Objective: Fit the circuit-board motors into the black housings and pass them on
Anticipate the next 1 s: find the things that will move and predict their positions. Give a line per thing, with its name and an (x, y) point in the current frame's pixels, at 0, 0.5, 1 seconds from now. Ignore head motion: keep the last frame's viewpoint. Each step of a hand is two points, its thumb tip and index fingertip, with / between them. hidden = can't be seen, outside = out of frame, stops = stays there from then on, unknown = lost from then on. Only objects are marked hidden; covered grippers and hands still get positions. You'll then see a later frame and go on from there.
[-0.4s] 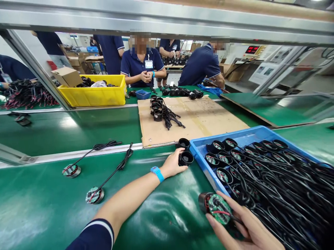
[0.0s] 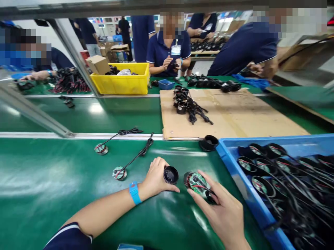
circuit-board motor with cable: (196, 183) (164, 179) (162, 179)
round black housing: (171, 175) (161, 182) (162, 182)
left hand: (181, 196)/(170, 169) (171, 195)/(170, 171) (170, 194)/(167, 169)
right hand: (193, 190)/(198, 173) (166, 185)/(166, 168) (169, 189)/(172, 167)

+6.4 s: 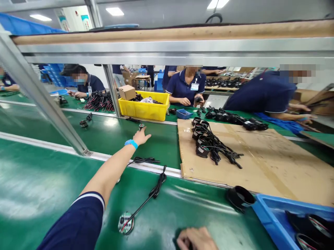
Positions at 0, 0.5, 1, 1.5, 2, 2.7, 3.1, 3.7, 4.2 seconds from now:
round black housing: (240, 198) (240, 198) (240, 198) (240, 198) (240, 198) (239, 195) (212, 239) outside outside
circuit-board motor with cable: (141, 126) (147, 126) (171, 162) outside outside outside outside outside outside
left hand: (151, 134)/(147, 129) (152, 131)/(151, 128) (164, 177)/(178, 175) outside outside (260, 223)/(239, 182) outside/(215, 206) outside/(196, 235) outside

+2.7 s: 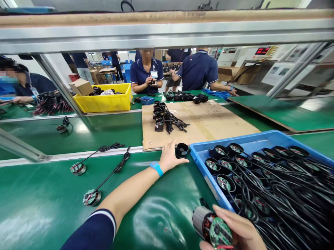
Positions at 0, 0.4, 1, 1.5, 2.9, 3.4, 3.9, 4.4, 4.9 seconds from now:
round black housing: (182, 150) (162, 184) (144, 211) (145, 211) hidden hidden hidden (153, 197) (152, 191)
circuit-board motor with cable: (176, 209) (194, 209) (146, 209) (149, 207) hidden hidden hidden (154, 196) (154, 190)
circuit-board motor with cable: (62, 129) (62, 129) (62, 129) (62, 129) (62, 129) (92, 124) (83, 134) (32, 190) (32, 190)
left hand: (189, 161)/(179, 141) (165, 198)/(161, 161) (148, 228)/(147, 184) (151, 230)/(152, 196) (95, 149)/(86, 139) (97, 128)/(94, 125) (85, 134)/(82, 131) (48, 192)/(38, 176) (156, 204)/(152, 177)

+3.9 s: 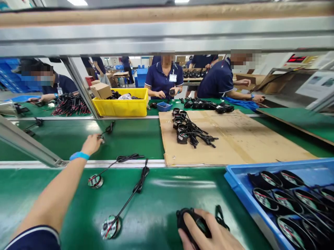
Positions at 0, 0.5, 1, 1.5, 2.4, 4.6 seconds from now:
round black housing: hidden (183, 230) (185, 223) (174, 160) hidden (173, 131)
circuit-board motor with cable: hidden (185, 229) (185, 221) (175, 160) hidden hidden
circuit-board motor with cable: (101, 139) (47, 202) stops
circuit-board motor with cable: (111, 227) (111, 227) (111, 227) (111, 227) hidden (110, 235)
left hand: (102, 139)/(99, 135) (66, 213)/(57, 192) outside/(189, 208) (180, 173)/(177, 156) unknown

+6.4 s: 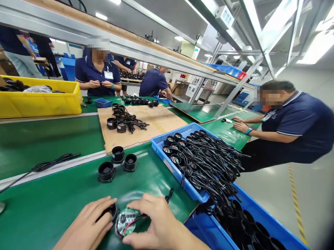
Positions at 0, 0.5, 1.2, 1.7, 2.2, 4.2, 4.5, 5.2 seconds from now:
circuit-board motor with cable: (126, 222) (123, 200) (102, 222) (104, 221) (112, 216) (132, 205) (123, 206) (135, 142)
circuit-board motor with cable: outside outside outside outside outside (57, 136) (45, 190) (26, 215)
round black housing: (109, 212) (107, 219) (102, 228) (102, 226) (112, 219) (129, 206) (122, 210) (137, 144)
left hand: (111, 225)/(111, 219) (104, 239)/(107, 198) (106, 246)/(111, 207) outside/(105, 205) (79, 236)/(94, 189) (60, 134)/(62, 131) (44, 197)/(52, 181) (45, 221)/(41, 201)
right hand: outside/(126, 209) (119, 215)/(122, 191) (107, 228)/(96, 210) (105, 238)/(105, 212) (109, 235)/(107, 203) (126, 215)/(135, 187) (122, 217)/(124, 193) (133, 151)/(137, 134)

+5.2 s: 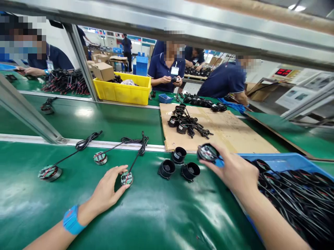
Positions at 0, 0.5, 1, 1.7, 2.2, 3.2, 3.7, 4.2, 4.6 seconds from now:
circuit-board motor with cable: (208, 151) (174, 127) hidden hidden hidden hidden hidden hidden hidden
circuit-board motor with cable: (127, 178) (124, 180) (120, 184) outside outside (169, 210) (160, 194) (164, 207) (166, 211)
round black housing: (207, 153) (174, 129) stops
round black housing: (167, 169) (167, 169) (167, 169) (167, 169) (167, 169) (158, 198) (154, 187) (155, 194) (160, 197)
left hand: (127, 184)/(126, 168) (125, 186)/(126, 171) (130, 188)/(127, 175) (162, 210)/(156, 172) (164, 216)/(157, 163) (167, 225)/(166, 190) (159, 203)/(157, 179) (159, 211)/(159, 184) (164, 220)/(163, 189)
right hand: (202, 159)/(212, 142) (173, 129)/(178, 124) (132, 187)/(125, 171) outside/(173, 232) (228, 241)/(230, 215) (168, 209)/(161, 188) (188, 210)/(182, 184) (201, 214)/(200, 192) (202, 216)/(198, 195)

